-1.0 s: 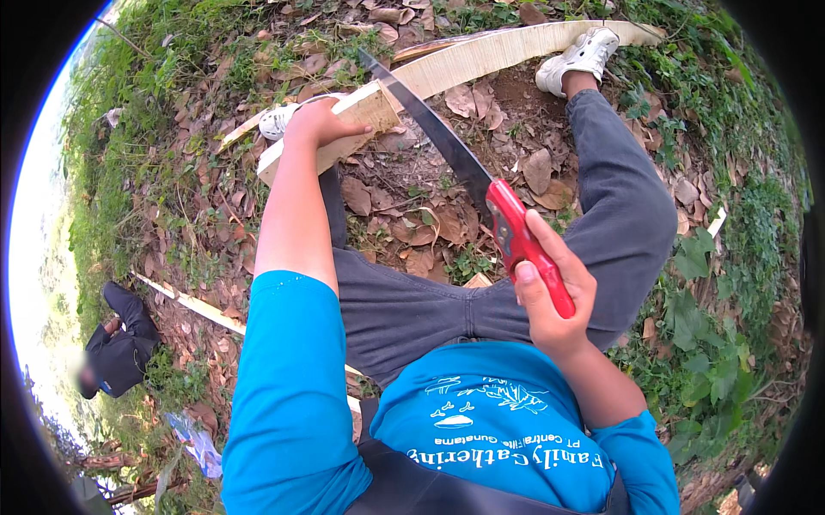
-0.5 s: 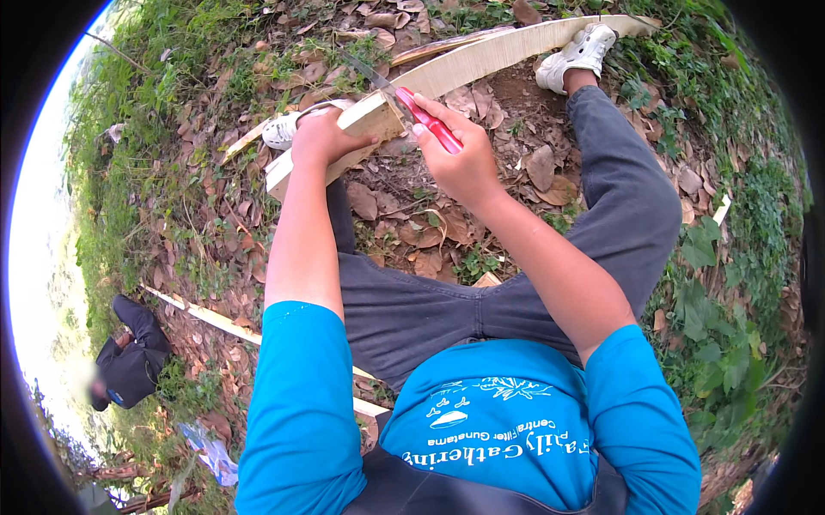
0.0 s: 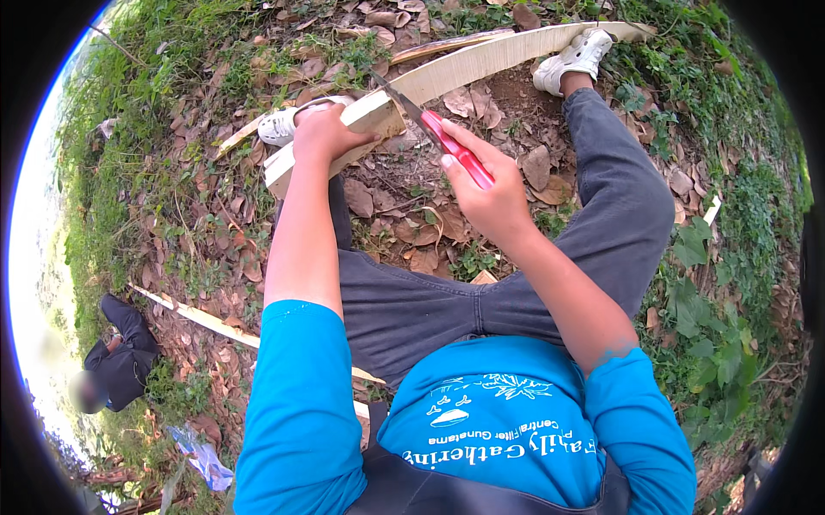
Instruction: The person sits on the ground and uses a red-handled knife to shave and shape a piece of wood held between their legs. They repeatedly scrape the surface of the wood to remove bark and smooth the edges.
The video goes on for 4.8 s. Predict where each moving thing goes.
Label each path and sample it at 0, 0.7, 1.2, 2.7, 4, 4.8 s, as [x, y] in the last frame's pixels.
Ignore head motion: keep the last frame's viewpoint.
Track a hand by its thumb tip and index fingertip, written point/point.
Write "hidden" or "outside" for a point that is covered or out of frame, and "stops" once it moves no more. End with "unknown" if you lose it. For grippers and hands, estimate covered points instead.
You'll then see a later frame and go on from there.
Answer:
red-handled pruning saw: [424, 121] [417, 123] [475, 148] [393, 97] [428, 143] [493, 140]
long wooden plank with bark on one side: [441, 75] [432, 78] [415, 89] [434, 87] [420, 83] [414, 96]
right hand: [447, 161]/[444, 124] [441, 155]/[438, 118] [505, 207]/[506, 156] [408, 121]/[407, 92] [453, 176]/[450, 140] [542, 192]/[535, 146]

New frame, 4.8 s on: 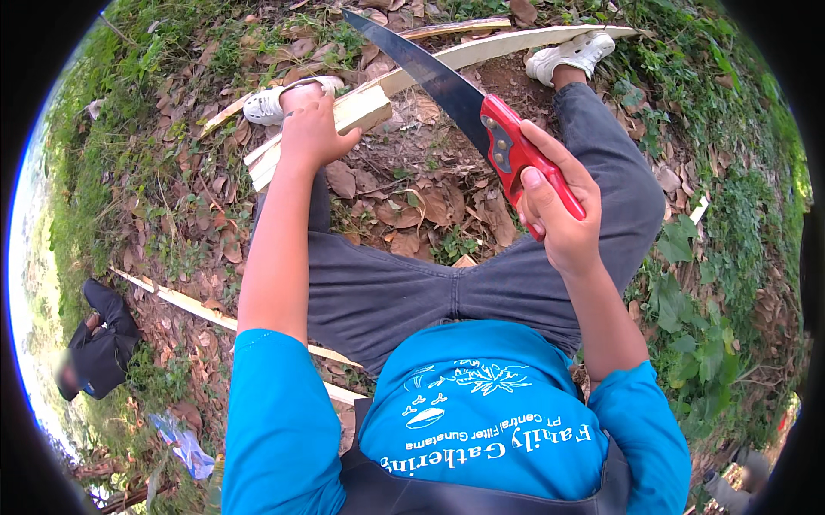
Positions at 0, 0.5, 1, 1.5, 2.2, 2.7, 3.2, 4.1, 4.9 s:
red-handled pruning saw: [482, 120] [495, 156] [477, 121] [461, 127] [423, 115] [362, 71] [403, 126] [376, 101] [376, 111]
long wooden plank with bark on one side: [404, 77] [416, 80] [424, 60] [424, 64] [409, 67] [408, 63] [402, 67] [407, 70] [401, 66]
left hand: [356, 130]/[327, 98] [352, 143]/[334, 121] [346, 123]/[319, 83] [360, 127]/[326, 89] [334, 129]/[311, 84] [350, 87]/[312, 84] [349, 80]/[314, 86] stops
right hand: [529, 174]/[525, 129] [533, 209]/[525, 169] [508, 174]/[501, 135] [490, 182]/[482, 145] [454, 172]/[447, 132] [372, 97]/[372, 75] [430, 167]/[425, 130] [390, 144]/[391, 111] [404, 147]/[400, 113]

